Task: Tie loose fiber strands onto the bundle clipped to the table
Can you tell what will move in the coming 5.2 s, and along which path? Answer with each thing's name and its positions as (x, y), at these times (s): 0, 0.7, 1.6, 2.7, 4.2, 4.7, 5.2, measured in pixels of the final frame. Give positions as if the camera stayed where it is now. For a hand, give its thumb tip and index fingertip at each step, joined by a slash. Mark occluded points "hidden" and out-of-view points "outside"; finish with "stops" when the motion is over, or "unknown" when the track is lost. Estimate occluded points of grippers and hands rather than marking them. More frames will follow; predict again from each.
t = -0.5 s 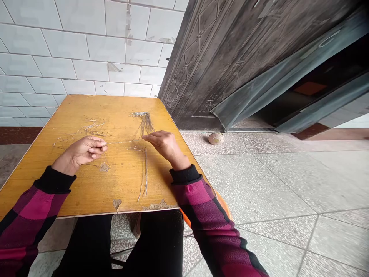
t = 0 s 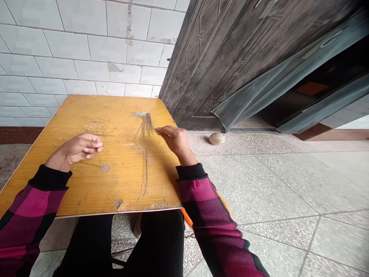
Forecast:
thin silvery strand: (124, 137) (124, 150) (125, 154) (138, 167) (144, 167) hidden hidden
left hand: (104, 146)/(96, 149) (118, 150)/(117, 150) (116, 147)/(117, 150) (128, 155)/(125, 161) (87, 141)/(86, 143) (93, 138)/(96, 136) (93, 129)/(96, 131)
right hand: (157, 131)/(153, 132) (128, 154)/(130, 158) (125, 159)/(126, 162) (126, 157)/(128, 154) (146, 145)/(145, 147) stops

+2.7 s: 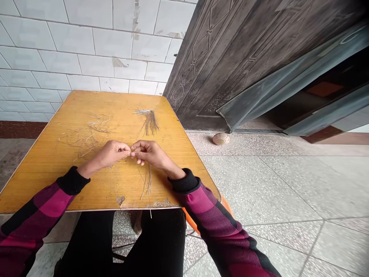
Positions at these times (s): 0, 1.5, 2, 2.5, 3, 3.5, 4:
thin silvery strand: hidden hidden hidden (97, 126) (93, 123) (128, 143) (131, 144)
left hand: (131, 153)/(128, 159) (90, 137)/(89, 140) (96, 135)/(99, 133) (96, 126)/(99, 127) (85, 118)/(91, 124) (116, 138)/(120, 140) (123, 144)/(128, 145)
right hand: (130, 155)/(131, 151) (149, 143)/(148, 145) (148, 142)/(147, 145) (147, 142)/(146, 145) (146, 143)/(145, 145) (137, 146)/(137, 146) (136, 142)/(136, 146)

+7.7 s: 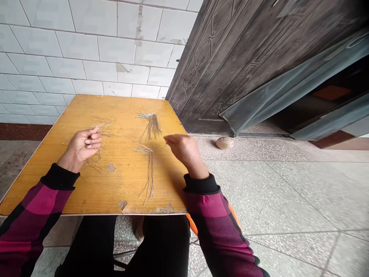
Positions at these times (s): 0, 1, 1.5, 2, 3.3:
thin silvery strand: (124, 129) (139, 179) (140, 176) (139, 169) (139, 160)
left hand: (103, 132)/(96, 134) (128, 154)/(122, 157) (126, 154)/(123, 157) (126, 151)/(122, 156) (135, 162)/(129, 170)
right hand: (165, 139)/(161, 140) (134, 159)/(133, 160) (136, 156)/(136, 157) (137, 152)/(137, 153) (145, 142)/(147, 144)

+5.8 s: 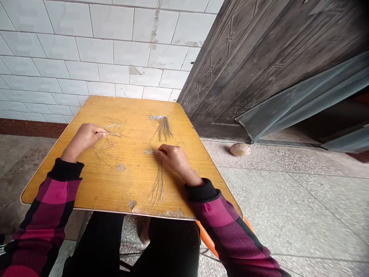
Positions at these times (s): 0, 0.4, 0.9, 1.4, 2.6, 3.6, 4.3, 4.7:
thin silvery strand: (106, 138) (104, 137) (96, 139) (99, 131) (103, 114) (145, 144) (149, 149) (145, 166)
left hand: (106, 135)/(108, 138) (105, 130)/(105, 135) (91, 123)/(98, 127) (90, 116)/(93, 127) (95, 98)/(93, 108) (138, 140)/(139, 143) (136, 141)/(141, 150) (146, 159)/(141, 169)
right hand: (159, 151)/(159, 155) (158, 151)/(159, 155) (158, 152)/(158, 156) (159, 151)/(158, 154) (159, 149)/(157, 152) (164, 144)/(155, 147) (150, 160)/(150, 165) (141, 177)/(143, 183)

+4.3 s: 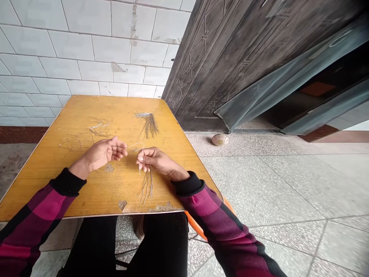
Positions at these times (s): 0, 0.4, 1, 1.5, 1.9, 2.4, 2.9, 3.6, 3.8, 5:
thin silvery strand: (135, 148) (131, 165) (128, 150) (130, 150) (130, 149) (130, 144) (132, 142) (133, 152) (130, 153) (135, 162)
left hand: (120, 140)/(127, 149) (132, 158)/(128, 169) (121, 142)/(118, 147) (124, 146)/(124, 150) (120, 146)/(119, 151) (112, 143)/(111, 146) (111, 144)/(110, 146) (120, 149)/(118, 152) (124, 152)/(123, 157) (116, 150)/(112, 153)
right hand: (137, 158)/(138, 163) (128, 176)/(131, 182) (135, 157)/(131, 150) (137, 155)/(128, 154) (142, 152)/(133, 152) (152, 145)/(143, 144) (159, 138)/(149, 140) (146, 146)/(143, 143) (136, 156)/(131, 154) (139, 181)/(148, 183)

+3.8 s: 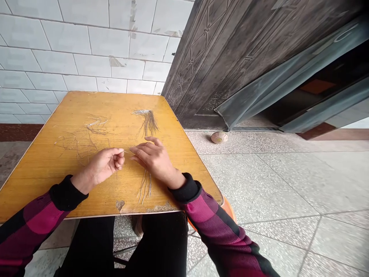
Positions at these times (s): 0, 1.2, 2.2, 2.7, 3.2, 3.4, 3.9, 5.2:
thin silvery strand: (128, 152) (133, 161) (141, 162) (146, 167) hidden hidden hidden hidden
thin silvery strand: hidden hidden hidden (108, 144) (108, 144) (108, 144) (110, 144) (131, 153)
left hand: (122, 151)/(120, 155) (114, 149)/(109, 151) (120, 151)/(120, 154) unknown
right hand: (135, 155)/(130, 152) (137, 181)/(147, 183) (140, 149)/(141, 151) (148, 150)/(147, 151) (147, 146)/(147, 149) (145, 147)/(146, 150) (139, 148)/(140, 150) (135, 151)/(135, 148)

